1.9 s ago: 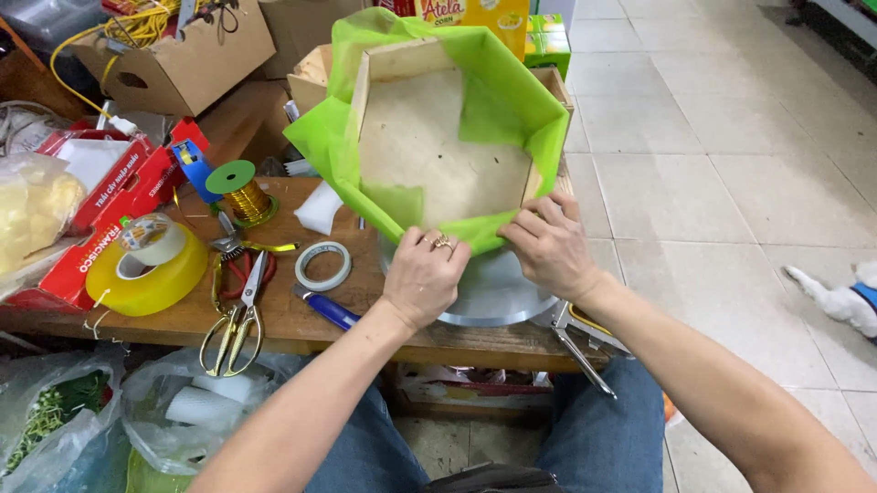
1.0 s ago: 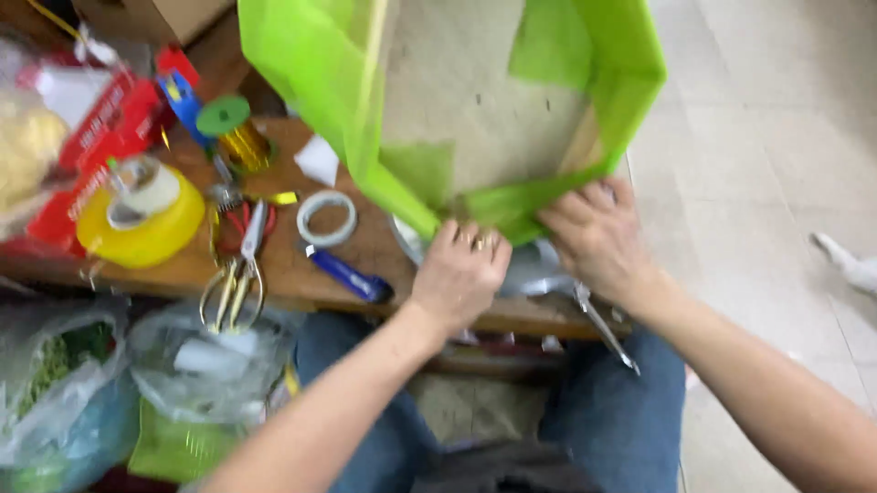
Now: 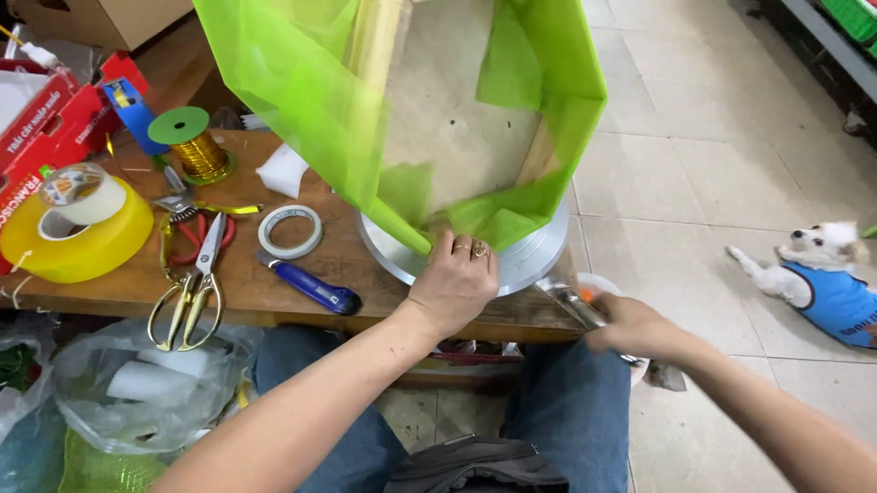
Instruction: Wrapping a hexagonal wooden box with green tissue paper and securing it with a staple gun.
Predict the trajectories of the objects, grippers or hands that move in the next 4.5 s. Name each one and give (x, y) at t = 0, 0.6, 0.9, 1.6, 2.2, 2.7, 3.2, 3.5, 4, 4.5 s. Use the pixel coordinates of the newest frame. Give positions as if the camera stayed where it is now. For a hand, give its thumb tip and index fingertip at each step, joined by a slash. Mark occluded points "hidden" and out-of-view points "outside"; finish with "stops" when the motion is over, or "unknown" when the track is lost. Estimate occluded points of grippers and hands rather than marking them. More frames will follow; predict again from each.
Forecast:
hexagonal wooden box: (459, 110) (472, 116) (475, 122) (465, 114) (467, 119) (470, 116) (461, 159) (462, 159) (456, 179) (455, 176)
green tissue paper: (308, 96) (318, 102) (330, 117) (318, 102) (326, 108) (324, 98) (327, 124) (318, 111) (404, 264) (427, 321)
chrome staple gun: (582, 310) (593, 273) (573, 259) (571, 263) (545, 274) (559, 268) (626, 282) (561, 299) (615, 313) (615, 313)
left hand: (470, 258)/(472, 263) (475, 268)/(475, 279) (479, 269)/(478, 277) (476, 271)/(476, 269) (468, 271)/(475, 257) (474, 265)/(484, 253) (487, 233)/(488, 209) (414, 242)/(419, 188) (421, 176)/(410, 144) (351, 204)/(348, 173)
right hand: (610, 353)/(591, 316) (596, 275)/(581, 274) (547, 252)/(580, 263) (560, 272)/(584, 275) (508, 263)/(545, 264) (514, 255)/(539, 241) (599, 302)/(624, 287) (539, 327)/(562, 289) (519, 267)/(529, 197) (560, 238)/(549, 204)

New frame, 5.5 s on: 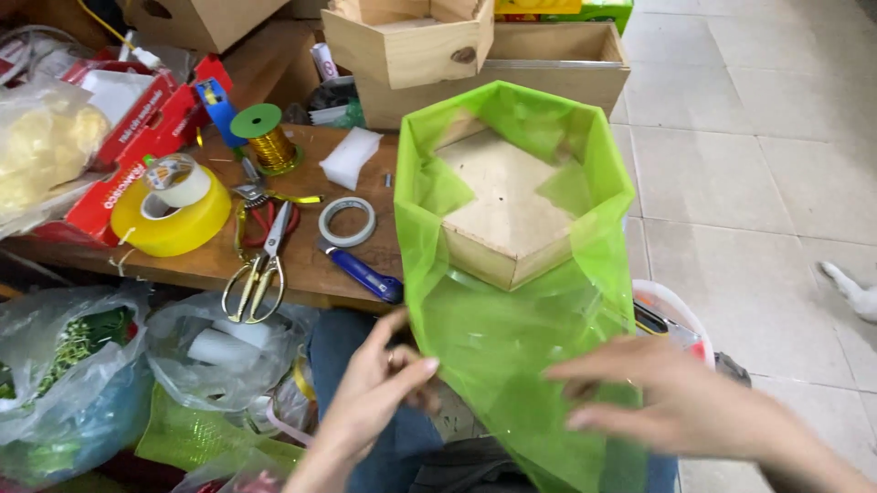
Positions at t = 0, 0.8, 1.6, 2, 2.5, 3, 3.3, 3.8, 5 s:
green tissue paper: (521, 342) (543, 353) (488, 333) (501, 311) (480, 292) (448, 312) (425, 314) (409, 276) (419, 226)
left hand: (418, 356)/(413, 320) (534, 270)/(541, 228) (531, 257)/(550, 220) (544, 331)/(490, 305) (482, 348)/(464, 323) (390, 433)/(393, 421) (367, 437)/(364, 425) (339, 334)/(329, 323) (364, 172)/(361, 171)
right hand: (613, 384)/(585, 348) (676, 245)/(656, 231) (564, 308)/(539, 299) (553, 325)/(534, 314) (547, 257)/(552, 230) (540, 274)/(518, 223) (521, 275)/(529, 228) (524, 272)/(502, 212) (527, 258)/(520, 233)

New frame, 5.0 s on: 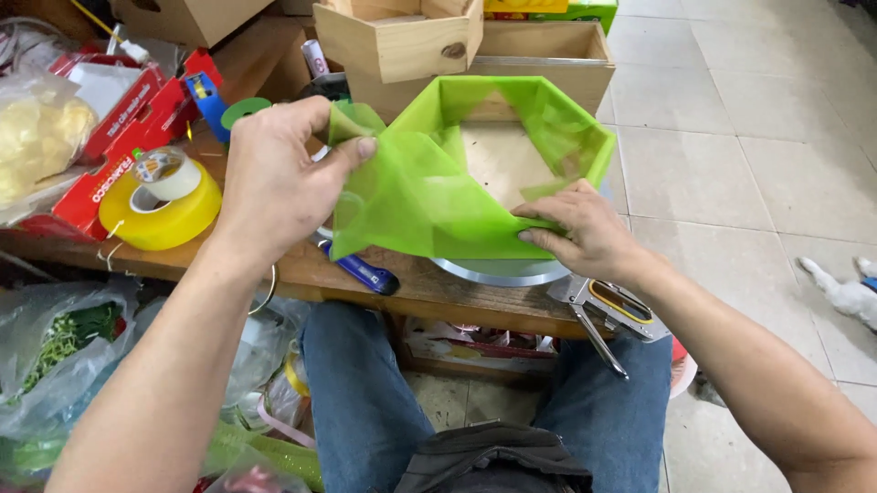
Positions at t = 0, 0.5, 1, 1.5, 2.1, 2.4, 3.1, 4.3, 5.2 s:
green tissue paper: (418, 205) (422, 234) (398, 227) (365, 246) (355, 200) (349, 201) (360, 207) (369, 181) (370, 194)
left hand: (366, 148)/(363, 148) (444, 298)/(397, 206) (522, 230)/(525, 225) (482, 254)/(478, 255) (485, 228)/(470, 231) (484, 235)/(476, 242) (466, 233)/(472, 231) (461, 204)/(474, 218) (482, 246)/(481, 229)
right hand: (522, 240)/(515, 216) (531, 239)/(518, 215) (526, 237)/(523, 218) (515, 248)/(517, 214) (520, 247)/(512, 200) (506, 252)/(506, 224) (503, 252)/(499, 243) (511, 253)/(510, 229) (517, 254)/(511, 242)

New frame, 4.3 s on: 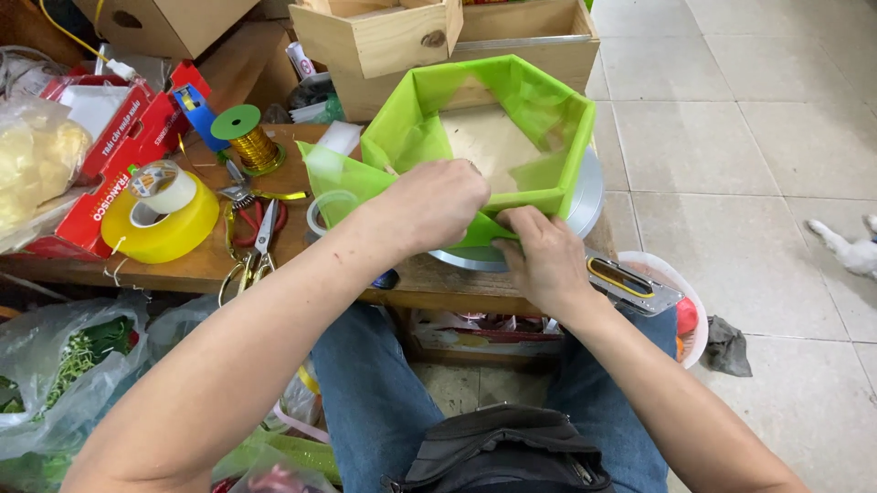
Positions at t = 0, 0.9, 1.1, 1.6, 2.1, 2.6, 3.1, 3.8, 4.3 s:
green tissue paper: (356, 181) (359, 194) (360, 209) (371, 195) (425, 247) (446, 264) (437, 247) (443, 252) (488, 257)
left hand: (450, 198)/(464, 211) (474, 238)/(472, 221) (473, 219)/(477, 218) (460, 198)/(482, 202) (493, 218)/(493, 211) (519, 235)/(499, 219) (483, 215)/(480, 211) (493, 218)/(496, 208) (389, 220)/(388, 190)
right hand: (505, 243)/(502, 218) (511, 243)/(505, 232) (510, 240)/(503, 229) (532, 234)/(533, 219) (527, 225)/(536, 193) (517, 232)/(528, 201) (511, 230)/(518, 206) (510, 235)/(505, 214) (556, 221)/(548, 210)

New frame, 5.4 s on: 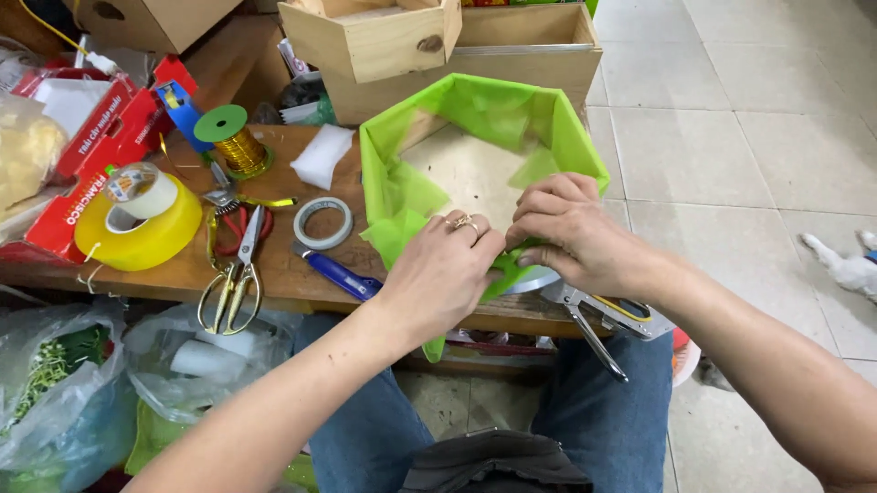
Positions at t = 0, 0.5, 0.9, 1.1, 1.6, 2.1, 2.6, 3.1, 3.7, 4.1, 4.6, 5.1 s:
hexagonal wooden box: (480, 178) (480, 180) (446, 134) (425, 142) (450, 128) (480, 122) (493, 134) (497, 141) (429, 162) (425, 174) (420, 170) (429, 178)
green tissue paper: (404, 240) (405, 235) (438, 224) (436, 232) (410, 233) (433, 239) (424, 239) (427, 248) (451, 290) (479, 288) (460, 255) (474, 271)
chrome staple gun: (614, 312) (594, 294) (617, 302) (651, 326) (634, 299) (671, 275) (651, 288) (613, 285) (663, 258) (581, 298) (601, 314) (601, 314)
left hand: (490, 270)/(494, 247) (504, 268)/(492, 260) (467, 171)/(460, 161) (467, 195)/(454, 186) (520, 251)/(527, 247) (531, 275)/(529, 277) (510, 293)/(509, 291) (520, 294)/(516, 293) (504, 230)/(484, 232) (508, 214)/(498, 200) (416, 273)/(429, 220) (412, 262)/(425, 241)
right hand: (511, 262)/(511, 246) (580, 370)/(608, 289) (616, 340)/(625, 325) (660, 353)/(646, 332) (659, 349)/(640, 326) (687, 310)/(685, 306) (631, 311)/(636, 313) (574, 299)/(605, 298) (640, 290)/(658, 257) (570, 312)/(591, 278) (504, 330)/(488, 310) (512, 320)/(496, 274)

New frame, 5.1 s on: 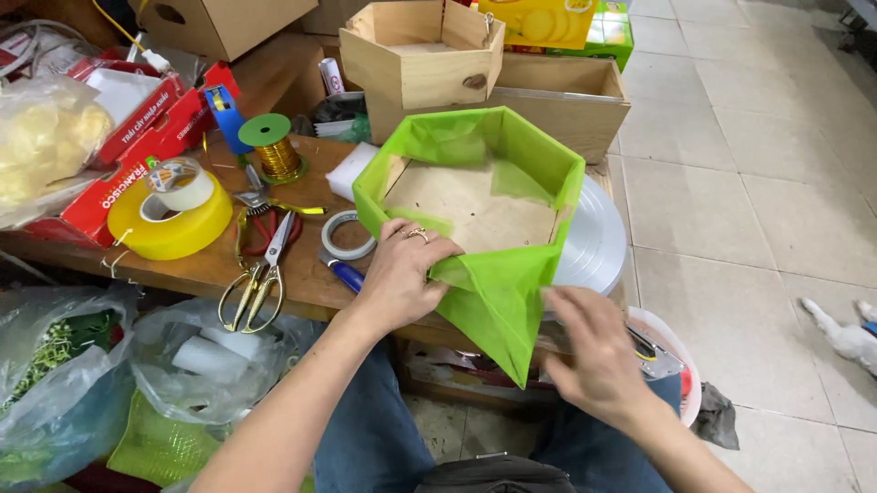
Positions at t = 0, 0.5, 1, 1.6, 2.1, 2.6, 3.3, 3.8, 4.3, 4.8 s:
hexagonal wooden box: (471, 203) (468, 207) (469, 204) (471, 208) (472, 202) (473, 206) (518, 127) (545, 159) (533, 154) (539, 151)
green tissue paper: (504, 294) (497, 288) (492, 275) (493, 273) (503, 272) (513, 277) (447, 195) (441, 201) (434, 189) (442, 190)
chrome staple gun: (647, 353) (647, 353) (647, 353) (647, 353) (647, 353) (647, 353) (647, 353) (647, 353) (606, 326) (642, 336)
left hand: (445, 280)/(460, 261) (462, 280)/(459, 265) (470, 284)/(465, 266) (481, 274)/(470, 226) (486, 271)/(482, 260) (496, 288)/(493, 271) (521, 246)/(525, 245) (529, 291)/(521, 272) (506, 279)/(509, 272) (509, 281)/(513, 277)
right hand: (536, 346)/(528, 299) (519, 320)/(512, 319) (530, 261)/(513, 268) (506, 248)/(514, 243) (501, 237)/(495, 213) (529, 283)/(522, 256) (549, 242)/(551, 225) (565, 271)/(564, 254) (583, 387)/(613, 325) (652, 359)/(676, 358)

